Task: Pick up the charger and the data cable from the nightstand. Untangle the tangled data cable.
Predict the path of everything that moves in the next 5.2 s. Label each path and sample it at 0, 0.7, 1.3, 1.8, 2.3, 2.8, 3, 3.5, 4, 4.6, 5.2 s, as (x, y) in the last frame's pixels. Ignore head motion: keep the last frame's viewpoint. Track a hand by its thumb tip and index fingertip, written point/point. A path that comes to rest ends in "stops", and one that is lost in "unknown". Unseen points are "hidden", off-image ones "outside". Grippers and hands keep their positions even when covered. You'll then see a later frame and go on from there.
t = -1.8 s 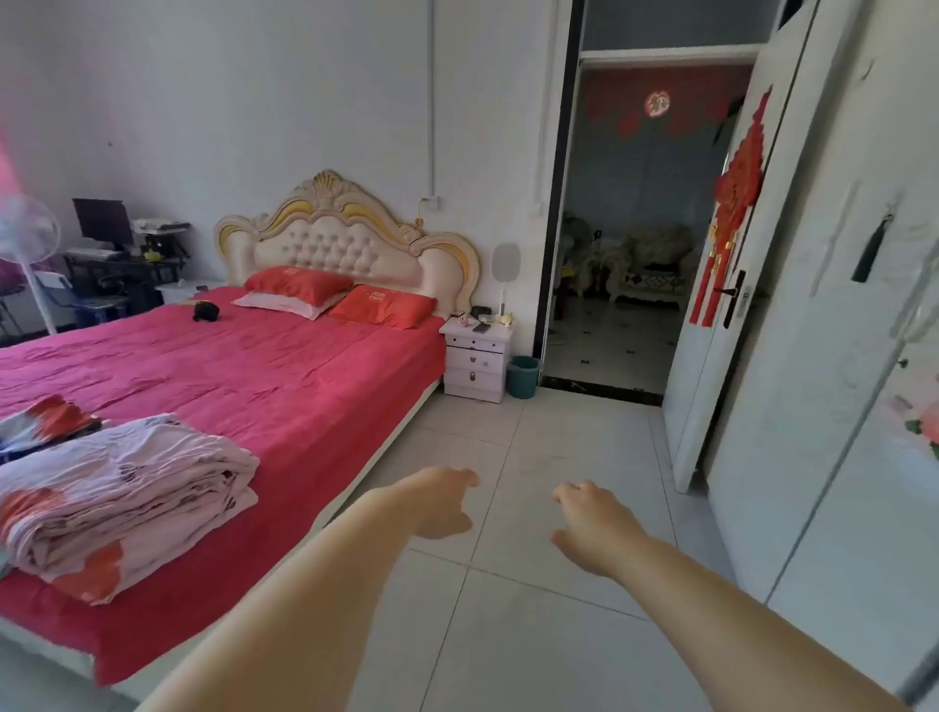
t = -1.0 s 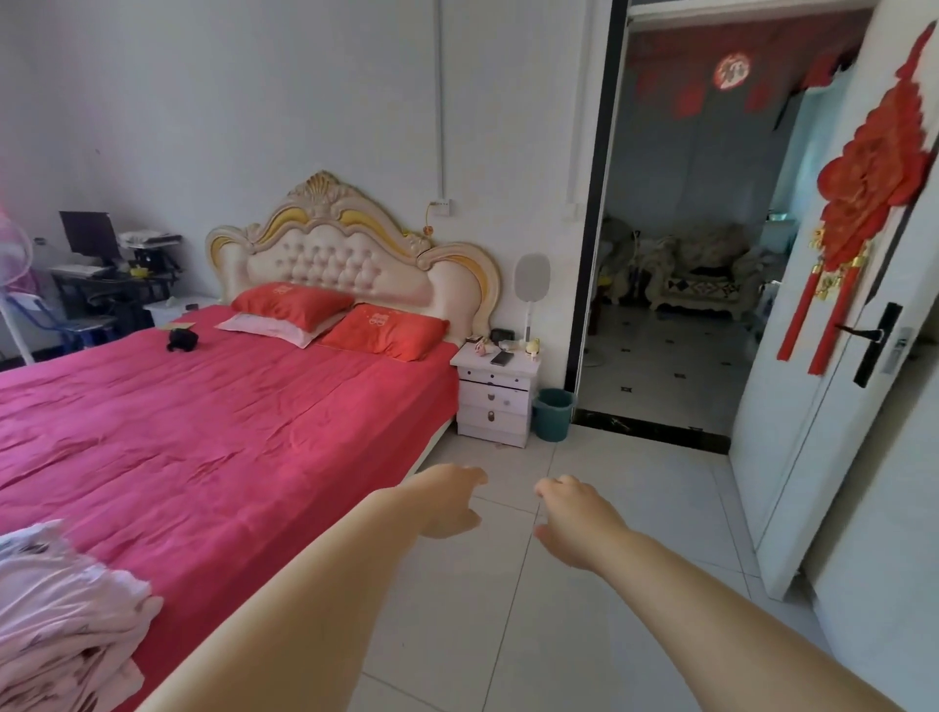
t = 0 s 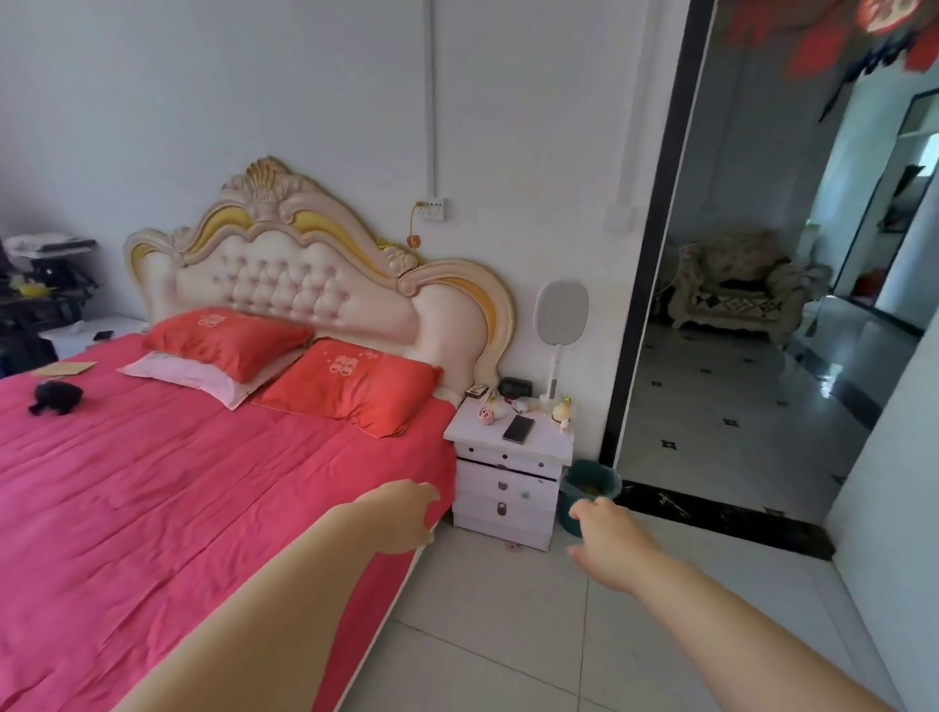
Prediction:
white charger: (493, 408) (493, 408) (493, 408) (493, 408) (499, 412) (492, 320) (492, 280) (484, 232) (477, 227) stops
pink data cable: (486, 415) (486, 415) (486, 415) (486, 415) (488, 426) (495, 328) (495, 287) (498, 234) (494, 226) (485, 222) (489, 230)
left hand: (431, 530)/(437, 485) (464, 382)/(467, 371) (476, 352)/(477, 349) (487, 382)/(487, 384) (495, 418)/(492, 412) (500, 321)/(497, 325) (498, 282)/(499, 285) (498, 230)/(504, 234) (489, 225)/(496, 222) stops
right hand: (571, 538)/(572, 520) (524, 384)/(526, 378) (508, 353)/(509, 352) (507, 387)/(509, 389) (504, 410)/(506, 412) (498, 324)/(496, 334) (498, 287)/(497, 292) (509, 241)/(509, 237) (509, 245)/(504, 235) (524, 229)/(530, 232) (502, 262)/(497, 256)

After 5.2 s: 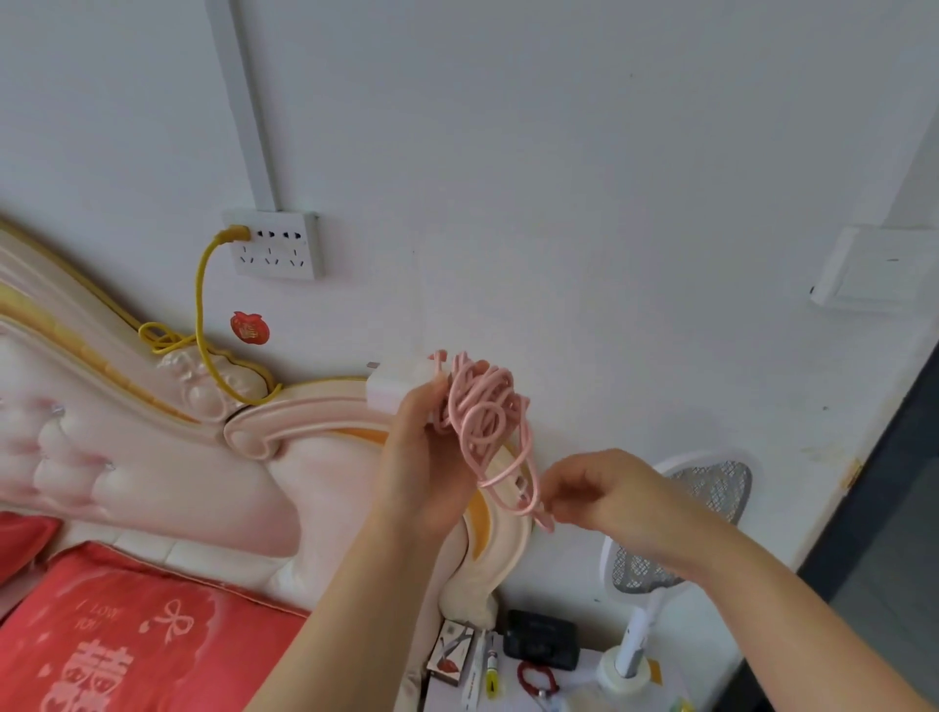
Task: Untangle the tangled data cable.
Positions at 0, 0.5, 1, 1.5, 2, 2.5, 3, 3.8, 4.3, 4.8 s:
white charger: (393, 388) (420, 387) (400, 388) (408, 378) (410, 384) (441, 382) (459, 379) (441, 386) (469, 340) (453, 356)
pink data cable: (487, 417) (497, 436) (482, 416) (492, 413) (496, 427) (522, 434) (525, 448) (508, 440) (540, 408) (528, 406)
left hand: (454, 377)/(484, 378) (489, 428)/(512, 395) (462, 378)/(482, 368) (438, 368)/(484, 369) (445, 375)/(504, 373) (476, 391)/(489, 378) (489, 398)/(505, 384) (504, 413)/(490, 382) (531, 374)/(530, 343) (523, 374)/(494, 358)
right hand: (543, 507)/(527, 511) (514, 409)/(510, 395) (583, 388)/(583, 365) (567, 395)/(562, 391) (560, 392)/(541, 394) (518, 481)/(506, 394) (535, 447)/(519, 406) (554, 422)/(540, 389) (508, 491)/(502, 499) (478, 475)/(483, 417)

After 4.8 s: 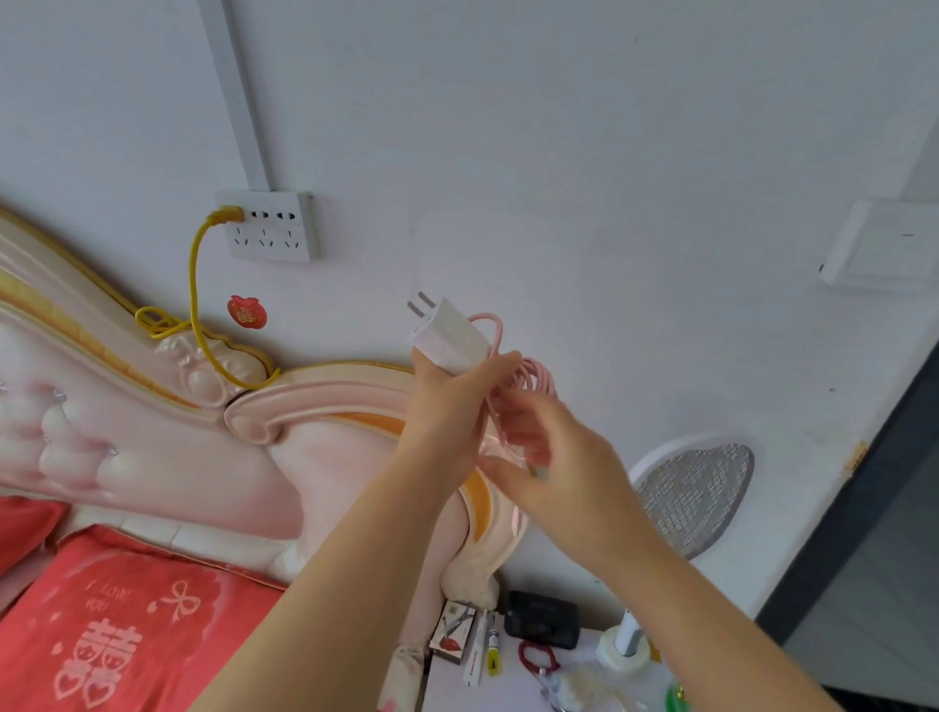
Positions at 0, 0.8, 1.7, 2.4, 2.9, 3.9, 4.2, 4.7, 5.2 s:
white charger: (449, 338) (469, 365) (475, 348) (445, 362) (458, 345) (346, 351) (276, 341) (418, 294) (354, 310)
pink data cable: (525, 388) (489, 450) (525, 472) (470, 480) (475, 483) (481, 451) (460, 421) (421, 473) (473, 482)
left hand: (520, 355)/(491, 340) (482, 374)/(469, 346) (488, 354)/(461, 323) (451, 365)/(438, 338) (460, 345)/(452, 328) (357, 351)/(320, 333) (288, 337)/(262, 335) (424, 296)/(398, 283) (361, 305)/(333, 295)
right hand: (474, 458)/(479, 399) (607, 385)/(584, 376) (524, 458)/(505, 451) (552, 417)/(524, 426) (526, 413)/(530, 390) (635, 401)/(621, 386) (685, 450)/(699, 436) (552, 450)/(564, 380) (516, 429)/(487, 418)

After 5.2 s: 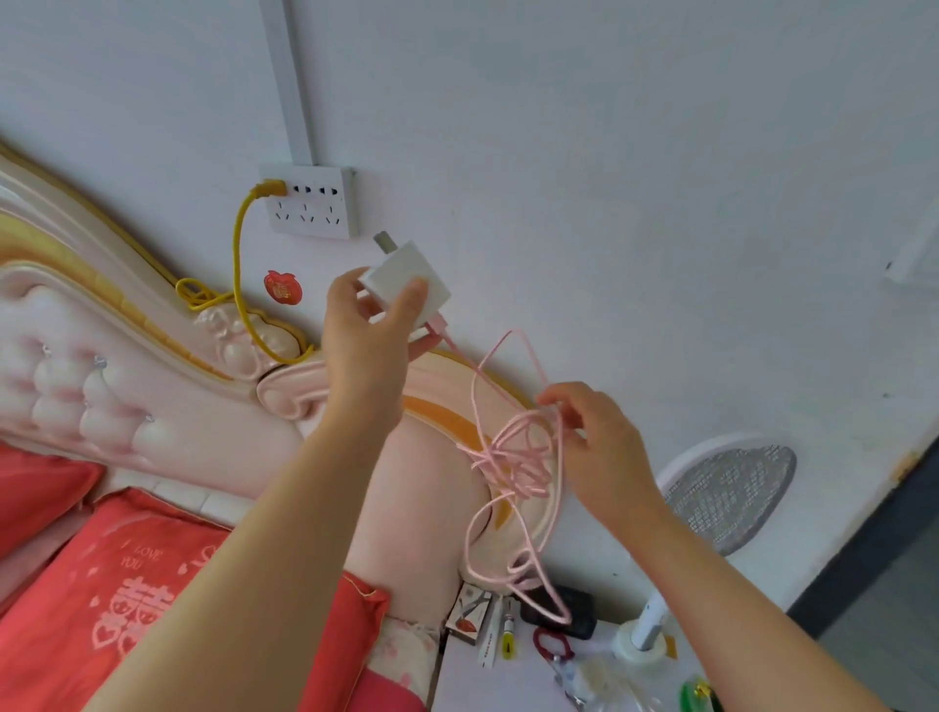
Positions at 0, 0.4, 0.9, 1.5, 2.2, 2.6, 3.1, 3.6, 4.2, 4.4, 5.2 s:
white charger: (405, 286) (353, 332) (496, 408) (386, 331) (480, 333) (462, 354) (498, 379) (458, 382) (456, 348) (450, 342) (446, 377)
pink data cable: (516, 467) (535, 461) (550, 470) (485, 444) (461, 587) (508, 539) (517, 544) (530, 563) (502, 586) (484, 590) (525, 569)
left hand: (413, 282)/(384, 271) (363, 326)/(347, 318) (500, 401)/(516, 404) (383, 316)/(420, 319) (478, 316)/(506, 326) (498, 361)/(454, 312) (526, 406)/(519, 370) (474, 409)/(480, 388) (493, 368)/(480, 348) (485, 363)/(475, 344) (467, 409)/(483, 389)
right hand: (559, 416)/(531, 403) (607, 441)/(616, 423) (579, 406)/(593, 386) (622, 501)/(605, 492) (474, 487)/(477, 450) (517, 420)/(532, 382) (535, 392)/(525, 355) (553, 400)/(542, 380) (517, 462)/(527, 455) (499, 499)/(491, 500) (511, 465)/(512, 466)

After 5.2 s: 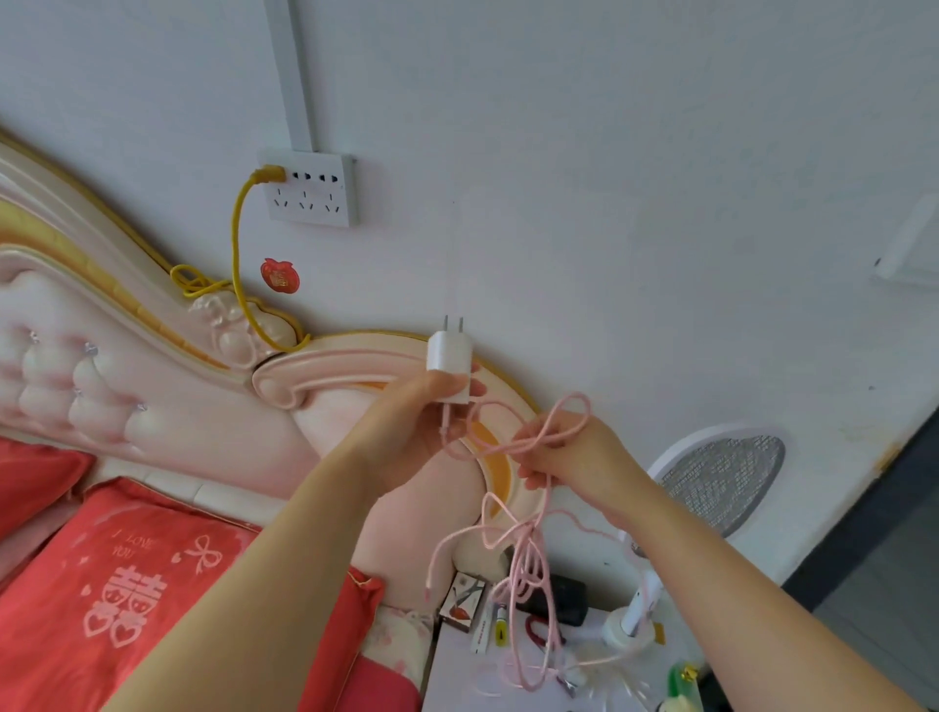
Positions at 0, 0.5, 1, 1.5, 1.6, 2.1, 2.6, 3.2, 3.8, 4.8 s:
white charger: (449, 363) (386, 313) (422, 323) (485, 300) (483, 290) (410, 299) (466, 321) (432, 398) (417, 345) (470, 358)
pink data cable: (525, 551) (538, 566) (558, 575) (416, 607) (419, 598) (568, 619) (460, 648) (493, 624) (492, 633) (483, 551)
left hand: (470, 393)/(485, 375) (411, 343)/(416, 313) (446, 351)/(441, 317) (522, 326)/(503, 304) (523, 313)/(499, 286) (444, 322)/(426, 299) (494, 352)/(489, 312) (449, 402)/(453, 382) (414, 322)/(440, 330) (500, 373)/(504, 319)
right hand: (511, 451)/(512, 451) (543, 475)/(544, 471) (559, 474)/(554, 466) (486, 461)/(509, 442) (476, 453)/(517, 431) (526, 432)/(516, 415) (452, 510)/(453, 453) (481, 418)/(462, 412) (503, 484)/(470, 505) (491, 430)/(476, 440)

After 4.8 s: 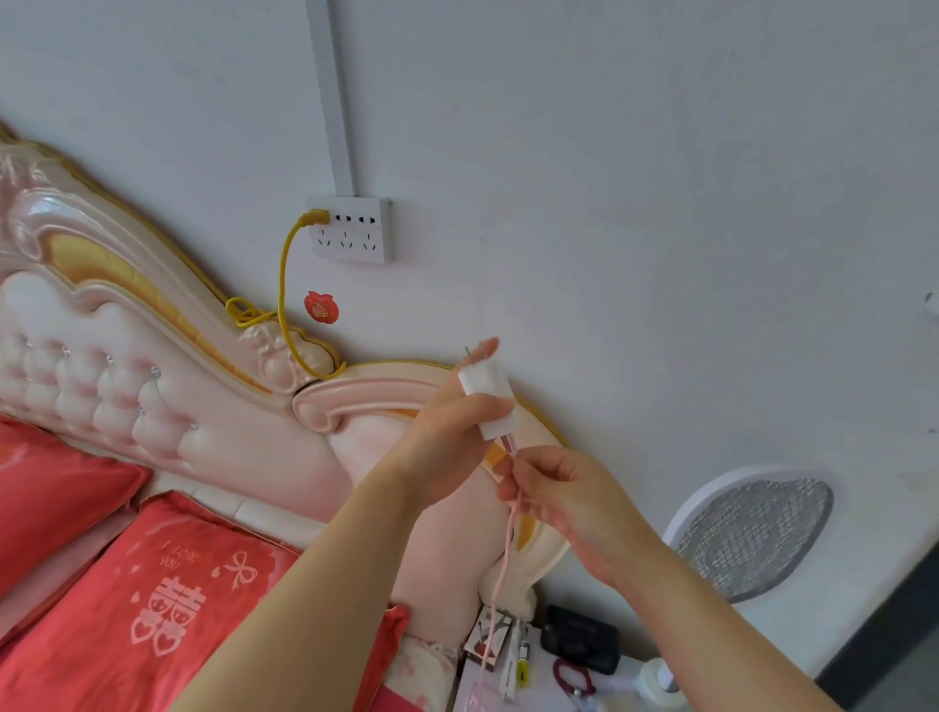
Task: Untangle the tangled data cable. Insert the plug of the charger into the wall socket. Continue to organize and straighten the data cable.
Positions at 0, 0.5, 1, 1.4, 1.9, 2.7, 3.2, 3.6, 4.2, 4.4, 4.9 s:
white charger: (489, 393) (506, 363) (490, 358) (431, 339) (355, 267) (361, 232) (364, 222) (359, 230) stops
pink data cable: (499, 587) (544, 561) (533, 537) (448, 494) (340, 397) (345, 365) (351, 368) (352, 418) (412, 539) (445, 544) (518, 564)
left hand: (516, 410)/(523, 355) (521, 368)/(529, 356) (506, 355)/(512, 340) (437, 331)/(420, 319) (356, 256)/(339, 240) (363, 230)/(351, 220) (360, 221)/(342, 207) (383, 283)/(339, 268) (423, 462)/(436, 467) (448, 436)/(458, 432) (497, 543)/(503, 511)
right hand: (508, 464)/(492, 474) (522, 438)/(518, 440) (532, 428)/(536, 419) (534, 351)/(527, 326) (461, 268)/(445, 221) (441, 249)/(425, 213) (441, 247)/(424, 212) (448, 265)/(429, 228) (422, 555)/(420, 538) (457, 545)/(445, 556) (517, 506)/(505, 495)

